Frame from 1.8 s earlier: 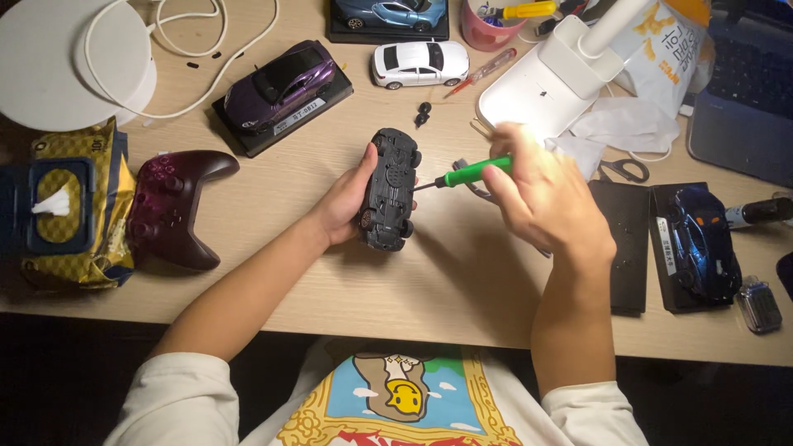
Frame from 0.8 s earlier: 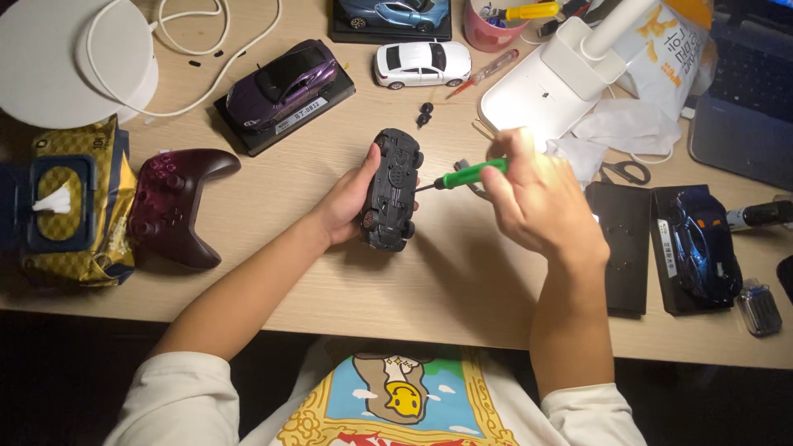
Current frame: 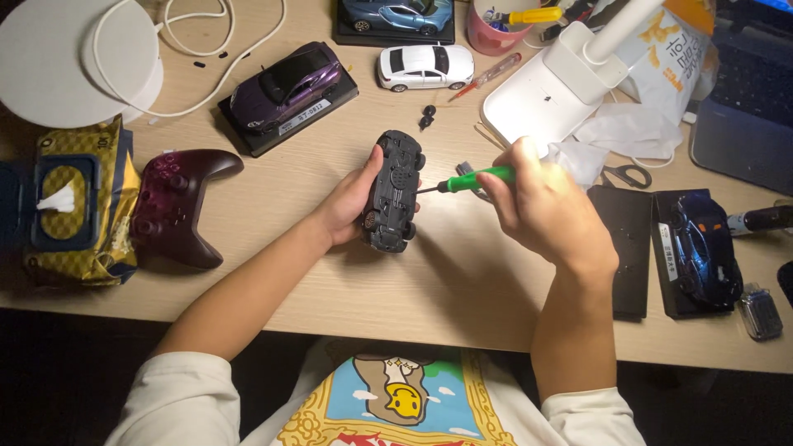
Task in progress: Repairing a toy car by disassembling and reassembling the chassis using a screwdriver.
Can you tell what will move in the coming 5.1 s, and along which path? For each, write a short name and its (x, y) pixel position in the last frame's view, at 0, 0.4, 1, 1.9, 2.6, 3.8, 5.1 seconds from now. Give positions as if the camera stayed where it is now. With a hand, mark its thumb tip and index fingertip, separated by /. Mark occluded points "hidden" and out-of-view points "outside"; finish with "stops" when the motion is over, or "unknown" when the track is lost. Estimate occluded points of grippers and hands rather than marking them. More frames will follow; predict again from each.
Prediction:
green-handled screwdriver: (471, 182) (474, 185) (602, 98) (581, 99) stops
right hand: (483, 179)/(497, 167) (478, 190)/(490, 173) (613, 111)/(616, 98) (500, 337)/(505, 338) (445, 425)/(447, 411) unknown

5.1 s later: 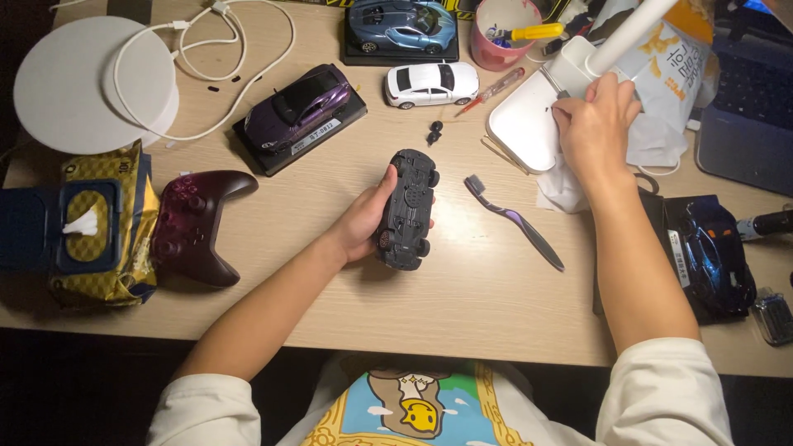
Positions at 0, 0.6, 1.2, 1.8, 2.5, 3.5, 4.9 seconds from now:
black toy car: (408, 209) (408, 210) (410, 213) (411, 220) (412, 228) (408, 218) (383, 178)
left hand: (391, 165)/(431, 185) (392, 167)/(432, 188) (400, 163)/(433, 195) (407, 174)/(433, 189) (408, 179)/(439, 205) (396, 159)/(434, 205) (347, 145)/(398, 153)
right hand: (558, 106)/(555, 104) (556, 114)/(557, 108) (500, 133)/(503, 136) (438, 165)/(440, 164) (442, 175)/(443, 172) (547, 114)/(552, 112) (407, 214)/(404, 212)

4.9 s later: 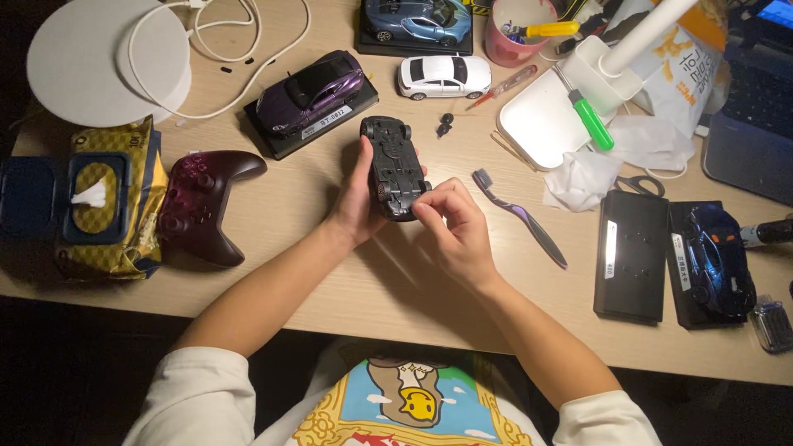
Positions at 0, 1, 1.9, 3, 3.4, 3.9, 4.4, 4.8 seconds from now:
green-handled screwdriver: (586, 115) (586, 115) (607, 103) (452, 180) (454, 181) (452, 180) (451, 192) (460, 191)
left hand: (360, 133)/(410, 144) (363, 137)/(415, 149) (376, 143)/(428, 163) (367, 136)/(418, 152) (367, 136)/(419, 154) (367, 136)/(418, 151) (366, 138)/(413, 152) (364, 138)/(411, 154)
right hand: (418, 204)/(414, 202) (464, 183)/(473, 163) (622, 115)/(633, 106) (452, 182)/(456, 161) (451, 184)/(456, 164) (453, 184)/(456, 161) (457, 176)/(469, 161) (441, 193)/(469, 183)

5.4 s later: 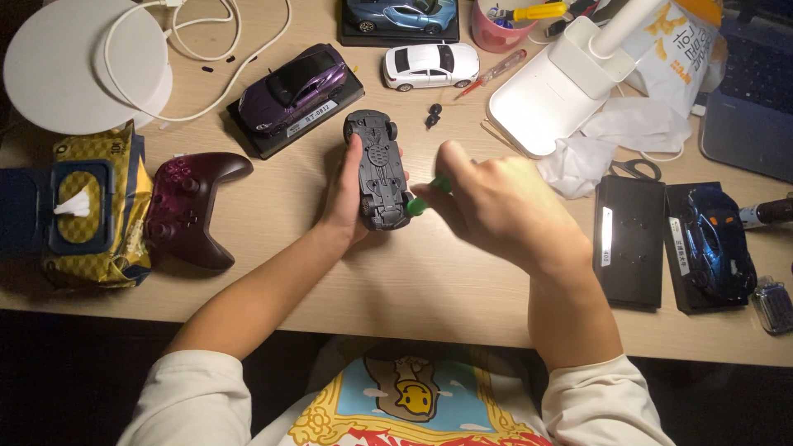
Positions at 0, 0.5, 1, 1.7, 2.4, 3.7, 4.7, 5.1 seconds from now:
green-handled screwdriver: (428, 196) (434, 190) (426, 196) (429, 196) (433, 212) (431, 243) (445, 241) (428, 237)
left hand: (352, 136)/(396, 144) (349, 135)/(392, 141) (347, 134)/(388, 139) (345, 134)/(388, 140) (349, 135)/(387, 139) (356, 143)/(377, 153) (369, 154)/(378, 159) (371, 155)/(376, 157)
right hand: (419, 193)/(452, 180) (430, 192)/(468, 176) (437, 198)/(456, 181) (442, 200)/(454, 180) (421, 208)/(469, 200) (455, 258)/(452, 260) (446, 257)/(446, 233) (451, 256)/(441, 241)

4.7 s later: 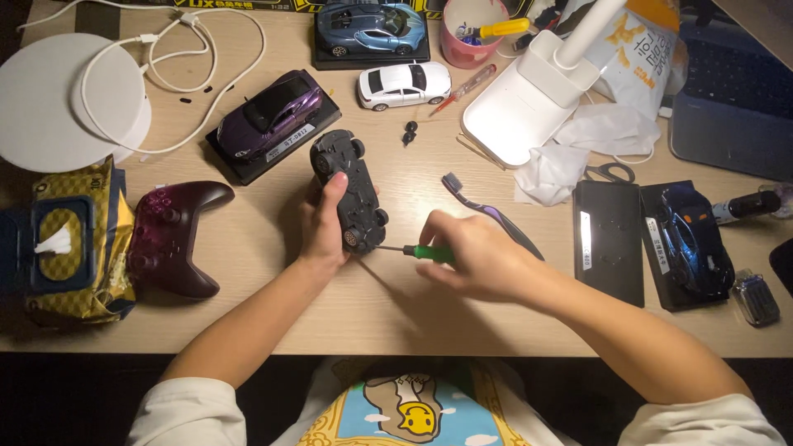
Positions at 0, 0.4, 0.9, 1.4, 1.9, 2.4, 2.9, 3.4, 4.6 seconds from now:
black toy car: (349, 191) (352, 188) (346, 187) (344, 185) (361, 194) (375, 204) stops
green-handled screwdriver: (426, 253) (410, 250) (410, 247) (419, 248) (479, 155) (442, 136) (436, 138) (434, 142) (426, 129)
left hand: (346, 173)/(357, 176) (348, 173)/(354, 175) (343, 168)/(349, 171) (344, 169)/(348, 166) (354, 172)/(372, 166) (368, 178)/(388, 163) (374, 179)/(385, 168) (378, 181)/(388, 170) (372, 179)/(392, 165)
right hand: (428, 268)/(427, 245) (433, 267)/(423, 253) (432, 255)/(430, 256) (422, 253)/(418, 248) (474, 176)/(481, 156) (440, 147)/(447, 130) (441, 152)/(435, 130) (429, 137)/(448, 122) (429, 120)/(454, 119)

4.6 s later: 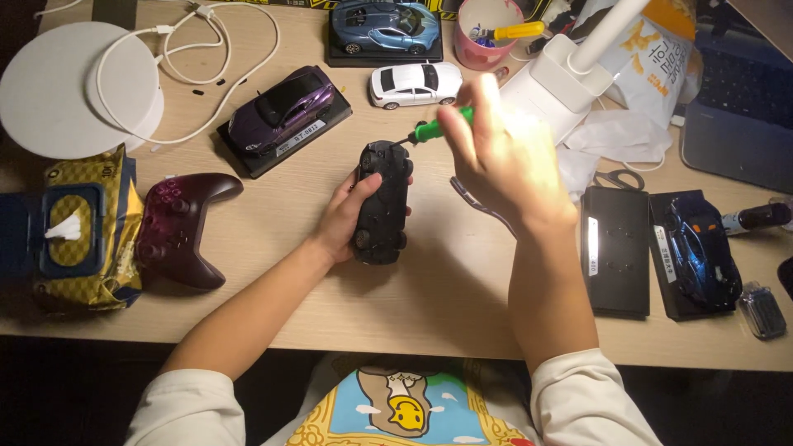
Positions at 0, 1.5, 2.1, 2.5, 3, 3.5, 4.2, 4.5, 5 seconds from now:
right hand: (439, 119)/(464, 119) (448, 111)/(473, 99) (457, 114)/(473, 100) (442, 131)/(471, 121) (443, 111)/(475, 106) (452, 120)/(466, 101) (451, 129)/(471, 119) (448, 127)/(480, 123) (447, 135)/(474, 128)

